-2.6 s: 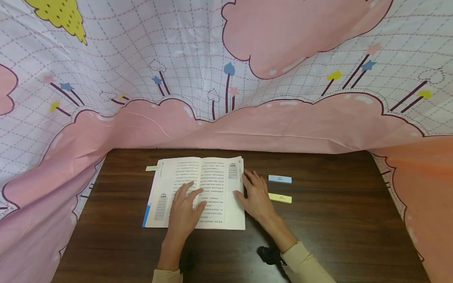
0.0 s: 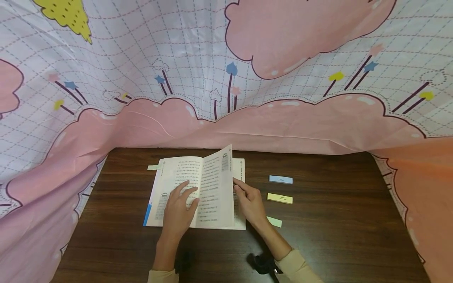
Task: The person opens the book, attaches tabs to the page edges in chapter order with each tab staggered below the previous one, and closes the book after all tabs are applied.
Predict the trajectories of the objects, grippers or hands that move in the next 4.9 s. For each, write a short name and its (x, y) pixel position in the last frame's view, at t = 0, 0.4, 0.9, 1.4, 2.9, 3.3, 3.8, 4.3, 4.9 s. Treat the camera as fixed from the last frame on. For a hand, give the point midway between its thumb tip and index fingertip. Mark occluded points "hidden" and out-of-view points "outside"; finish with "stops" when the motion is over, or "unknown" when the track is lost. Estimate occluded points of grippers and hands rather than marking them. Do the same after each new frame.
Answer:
left hand: (202, 193) (200, 192) (192, 185) (183, 180) (165, 193) (169, 198) (173, 202) (182, 208) (187, 208)
right hand: (236, 180) (225, 187) (207, 193) (200, 199) (195, 202) (196, 197) (194, 192) (194, 193) (195, 185)

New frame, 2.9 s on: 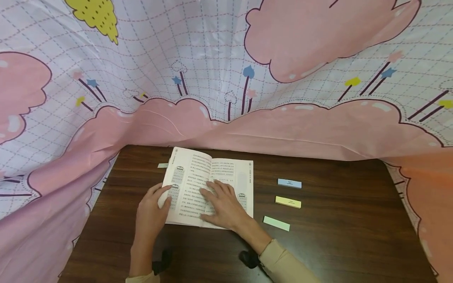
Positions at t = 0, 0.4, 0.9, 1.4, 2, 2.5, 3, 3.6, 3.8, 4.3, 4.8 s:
left hand: (175, 191) (179, 196) (182, 201) (191, 207) (195, 208) unknown
right hand: (204, 202) (205, 196) (203, 192) (203, 193) (204, 185) (205, 179) (207, 177) (207, 172) (207, 172) (213, 174) (215, 177)

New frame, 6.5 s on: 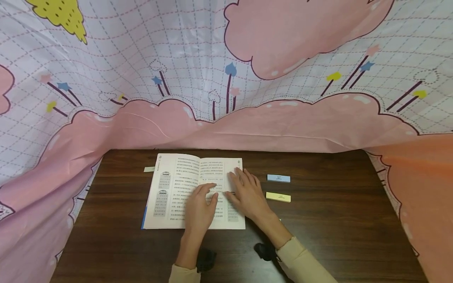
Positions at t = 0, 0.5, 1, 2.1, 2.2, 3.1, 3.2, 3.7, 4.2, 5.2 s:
yellow sticky tab pad: (278, 197) (278, 197) (278, 197) (278, 197) (278, 197) (279, 197) (278, 197) (273, 195) (265, 192) (249, 192)
left hand: (220, 189) (229, 192) (230, 190) (239, 191) (241, 192) (243, 193) stops
right hand: (231, 182) (238, 185) (246, 187) (272, 192) (275, 192) (282, 197) (282, 197) (276, 195) (268, 192) (252, 193)

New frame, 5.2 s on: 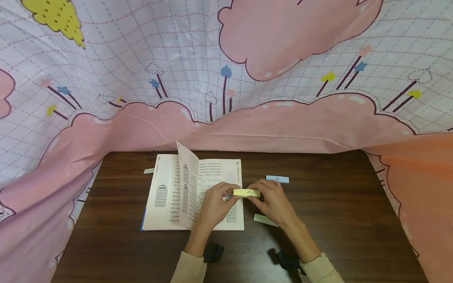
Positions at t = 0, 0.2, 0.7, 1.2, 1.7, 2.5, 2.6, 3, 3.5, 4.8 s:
yellow sticky tab pad: (246, 193) (245, 192) (244, 192) (245, 191) (244, 192) (243, 193) (243, 193) (244, 194) (246, 194) (264, 194)
right hand: (251, 193) (249, 193) (248, 191) (248, 189) (248, 189) (247, 190) (246, 191) (246, 192) (248, 191) (267, 193)

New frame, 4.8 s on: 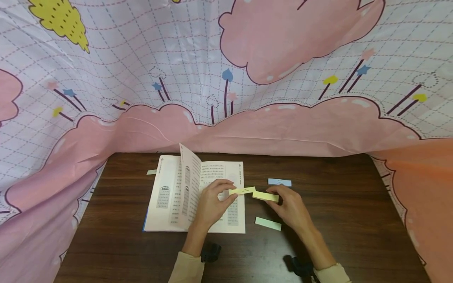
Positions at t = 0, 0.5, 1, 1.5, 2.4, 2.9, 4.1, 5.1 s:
yellow sticky tab pad: (265, 197) (274, 198) (279, 200) (281, 201) (280, 203) hidden hidden hidden
right hand: (269, 196) (278, 199) (283, 201) (284, 202) (281, 199) (257, 191) stops

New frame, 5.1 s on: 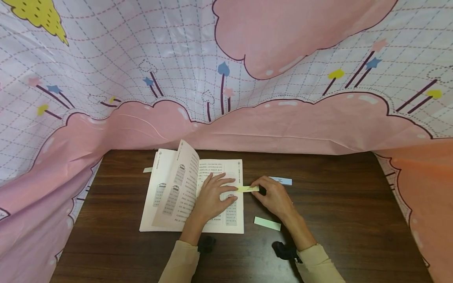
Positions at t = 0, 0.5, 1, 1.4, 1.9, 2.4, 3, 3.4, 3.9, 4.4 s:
left hand: (240, 192) (240, 192) (240, 192) (240, 190) (238, 191) (237, 194) (237, 194) (237, 194) (234, 194) (231, 191)
right hand: (254, 189) (254, 189) (253, 189) (247, 186) (245, 183) (244, 184) (243, 182) (243, 181) (241, 183) (247, 181)

